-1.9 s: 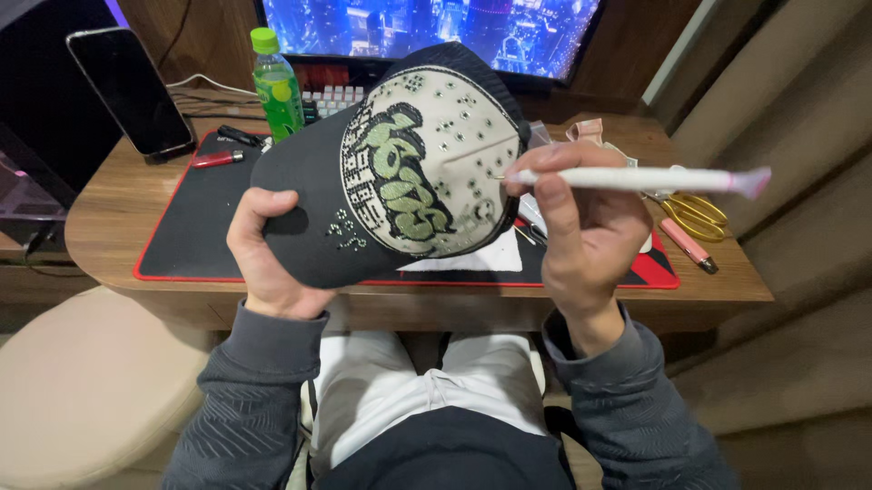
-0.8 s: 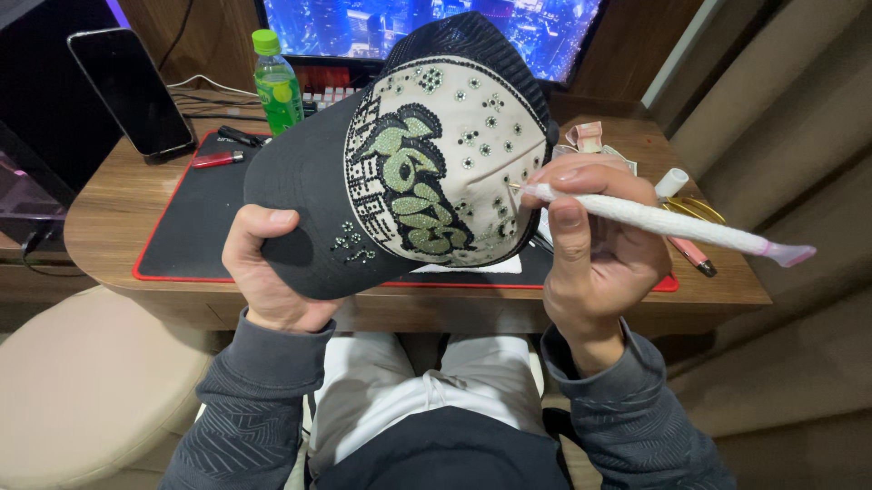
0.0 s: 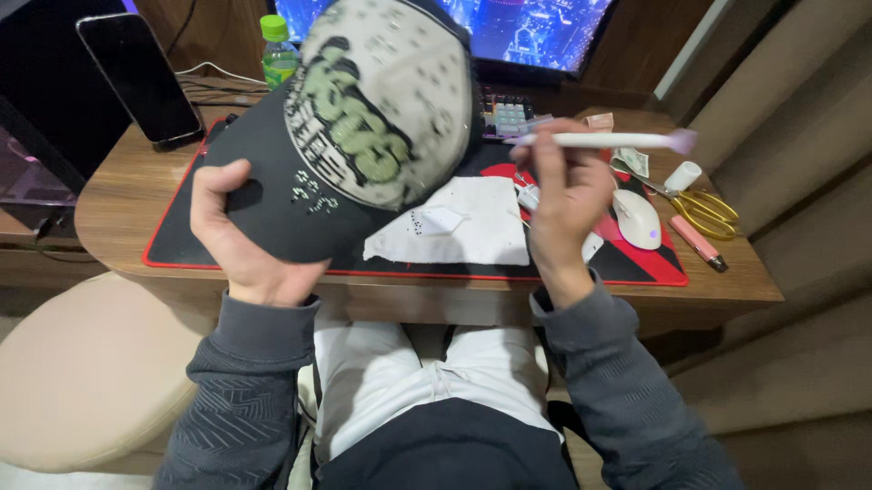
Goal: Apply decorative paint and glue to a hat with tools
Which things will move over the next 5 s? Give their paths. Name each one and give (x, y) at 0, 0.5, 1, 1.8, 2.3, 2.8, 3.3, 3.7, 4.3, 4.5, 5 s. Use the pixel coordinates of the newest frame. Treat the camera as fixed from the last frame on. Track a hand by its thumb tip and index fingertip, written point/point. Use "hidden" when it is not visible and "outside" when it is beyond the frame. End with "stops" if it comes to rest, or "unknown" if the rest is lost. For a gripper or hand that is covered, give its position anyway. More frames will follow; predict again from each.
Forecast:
black and cream rhinestone cap: (357, 125) (334, 128) (332, 130) (423, 161) (435, 166) (433, 164) (432, 163) (434, 164) (344, 125) (314, 120) (336, 130)
white picker pen with pink end: (605, 140) (476, 185) (468, 188) (681, 142) (690, 162) (683, 165) (677, 164) (701, 155) (520, 158) (472, 181) (463, 184)
left hand: (243, 164)/(272, 120) (233, 159)/(259, 124) (239, 160)/(268, 125) (322, 191)/(346, 161) (332, 205)/(364, 175) (332, 207)/(358, 170) (332, 207)/(359, 173) (323, 205)/(357, 177) (231, 175)/(266, 122) (211, 170)/(243, 129) (239, 163)/(258, 135)
right hand: (547, 135)/(538, 134) (449, 201)/(450, 203) (445, 206)/(446, 207) (607, 135)/(594, 134) (600, 155)/(589, 150) (596, 155)/(587, 150) (589, 156)/(582, 151) (635, 144)/(612, 139) (480, 171)/(479, 170) (444, 198)/(444, 196) (436, 202)/(436, 203)

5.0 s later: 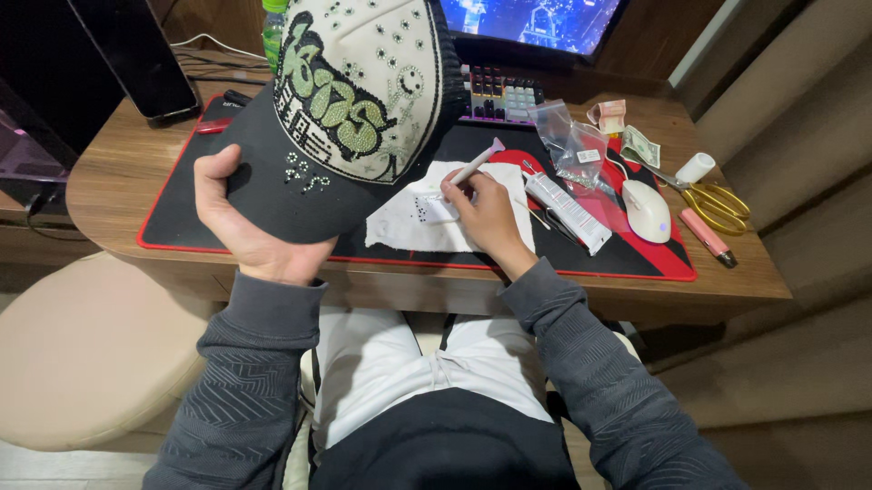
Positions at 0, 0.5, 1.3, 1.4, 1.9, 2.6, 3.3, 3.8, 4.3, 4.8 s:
black and cream rhinestone cap: (343, 106) (345, 108) (388, 125) (406, 129) (427, 135) (427, 131) (428, 135) (308, 94) (317, 101) (328, 105)
white picker pen with pink end: (471, 167) (467, 169) (673, 116) (701, 140) (692, 176) (688, 175) (700, 160) (514, 143) (470, 167) (467, 169)
left hand: (239, 140)/(260, 110) (241, 137)/(259, 106) (285, 159)/(313, 127) (307, 172)/(330, 141) (332, 206)/(355, 153) (334, 211)/(350, 154) (330, 203)/(350, 149) (211, 134)/(233, 96) (227, 135)/(243, 106) (238, 141)/(255, 114)
right hand: (443, 185)/(443, 187) (438, 190)/(438, 190) (606, 106)/(591, 102) (612, 123)/(602, 121) (597, 150)/(598, 139) (591, 148)/(595, 141) (609, 138)/(602, 137) (470, 157)/(469, 155) (444, 184)/(445, 185) (439, 185)/(442, 187)

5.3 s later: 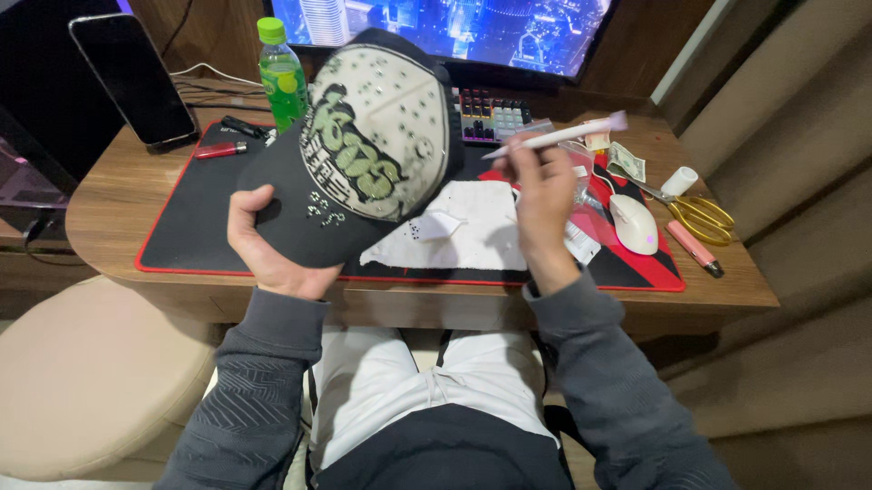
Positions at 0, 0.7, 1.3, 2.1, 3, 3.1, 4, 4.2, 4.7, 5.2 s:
black and cream rhinestone cap: (360, 147) (417, 168) (418, 164) (420, 166) (419, 162) (419, 162) (409, 166) (404, 162) (322, 129) (313, 130)
white picker pen with pink end: (556, 136) (638, 182) (630, 180) (661, 196) (562, 211) (561, 211) (609, 173) (591, 165) (485, 192) (454, 181)
left hand: (270, 186)/(291, 156) (324, 206)/(349, 176) (329, 211)/(349, 182) (325, 208)/(347, 182) (325, 217)/(353, 180) (325, 217)/(353, 179) (313, 199)/(346, 171) (308, 197)/(337, 170) (226, 163)/(254, 131) (229, 167)/(247, 138)
right hand: (514, 144)/(508, 146) (543, 168)/(542, 158) (540, 166)/(541, 156) (572, 168)/(572, 153) (514, 185)/(550, 151) (514, 185)/(547, 152) (590, 128)/(594, 109) (562, 135)/(557, 119) (449, 200)/(451, 189) (426, 206)/(429, 203)

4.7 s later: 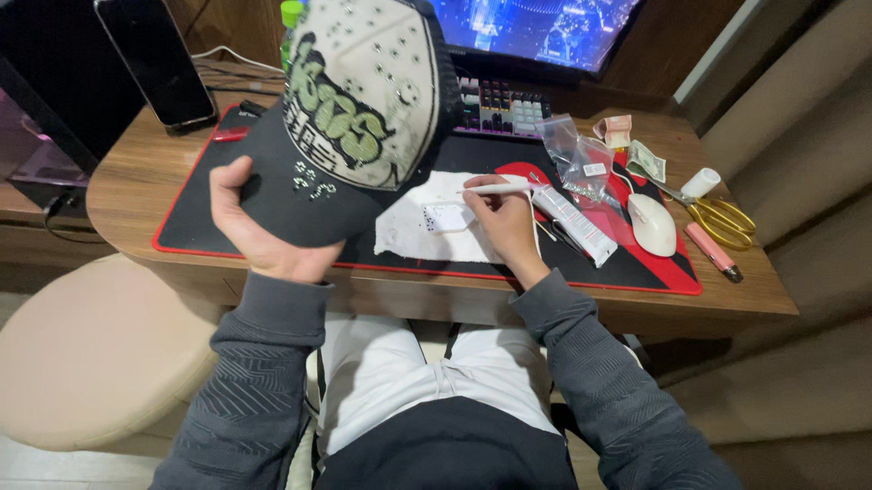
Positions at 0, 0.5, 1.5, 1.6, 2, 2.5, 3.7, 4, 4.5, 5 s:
black and cream rhinestone cap: (346, 117) (337, 118) (380, 132) (399, 141) (445, 165) (441, 161) (436, 159) (405, 141) (353, 119) (386, 130)
white picker pen with pink end: (501, 188) (471, 176) (575, 127) (634, 119) (671, 162) (669, 163) (534, 215) (519, 220) stops
thin metal tool: (563, 234) (563, 234) (563, 234) (563, 234) (563, 234) (563, 234) (563, 234) (563, 234) (591, 209) (631, 174)
left hand: (250, 148)/(278, 116) (253, 152)/(270, 123) (288, 166)/(311, 139) (308, 176)/(332, 147) (354, 199)/(378, 177) (350, 200)/(373, 172) (329, 199)/(361, 163) (298, 187)/(336, 147) (240, 169)/(284, 115) (271, 183)/(308, 135)
right hand: (465, 195)/(467, 184) (442, 199)/(444, 196) (529, 134)/(521, 137) (574, 119)/(561, 121) (570, 156)/(568, 143) (570, 154)/(566, 142) (538, 192)/(532, 176) (566, 184)/(567, 176) (559, 236)/(567, 224) (608, 176)/(614, 165)

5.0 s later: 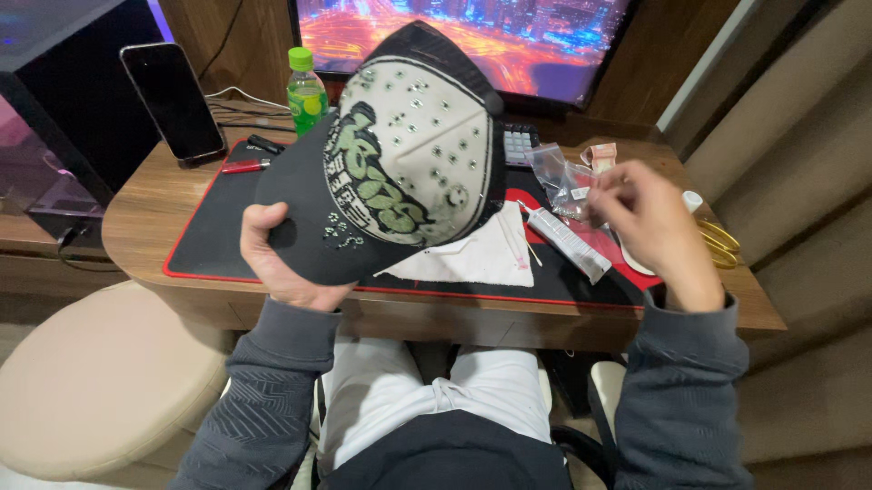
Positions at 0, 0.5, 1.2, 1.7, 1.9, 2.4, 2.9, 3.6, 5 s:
black and cream rhinestone cap: (384, 157) (434, 202) (453, 269) (452, 260) (453, 255) (453, 251) (450, 252) (450, 250) (452, 187)
thin metal tool: (613, 195) (695, 216) (631, 258) (635, 270) (637, 272) (629, 266) (626, 270) (623, 269) (628, 282)
left hand: (279, 205)/(313, 162) (329, 210)/(372, 166) (330, 191)/(388, 202) (323, 193)/(387, 193) (324, 195)/(390, 197) (319, 194)/(385, 194) (315, 194)/(382, 190) (317, 192)/(389, 189) (350, 274)/(387, 219)
right hand: (592, 197)/(597, 187) (648, 212)/(650, 191) (615, 261)/(585, 258) (621, 276)/(592, 263) (625, 275)/(598, 262) (619, 271)/(590, 259) (615, 275)/(584, 262) (613, 276)/(578, 262) (613, 283)/(591, 259)

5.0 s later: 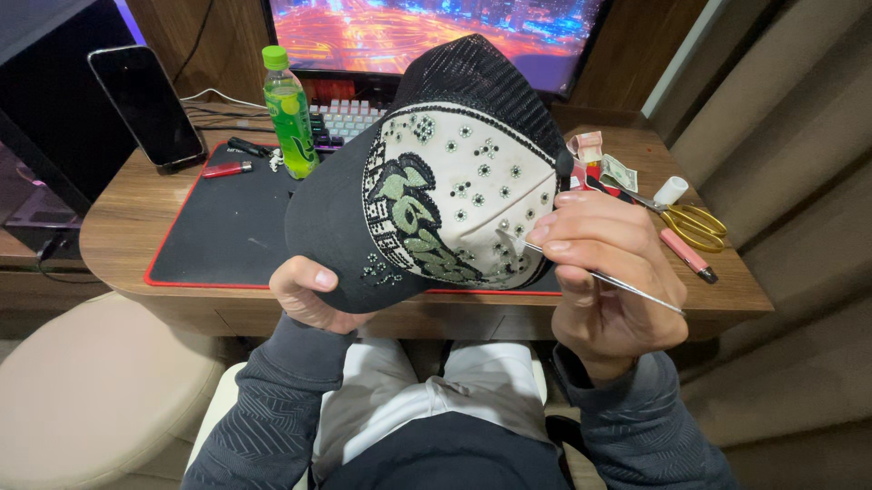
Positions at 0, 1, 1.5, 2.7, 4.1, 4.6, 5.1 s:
black and cream rhinestone cap: (428, 184) (431, 169) (437, 166) (444, 171) (451, 192) stops
thin metal tool: (594, 274) (607, 290) (610, 286) (616, 284) (612, 232) (617, 236) (613, 240)
left hand: (329, 277)/(364, 220) (349, 300)/(380, 220) (381, 319)/(347, 314) (404, 319)/(414, 247) (391, 318)/(409, 270) stops
right hand: (577, 276)/(559, 252) (598, 294)/(578, 265) (598, 289)/(580, 260) (605, 291)/(586, 258) (600, 227)/(575, 216) (604, 231)/(581, 219) (602, 236)/(578, 222)

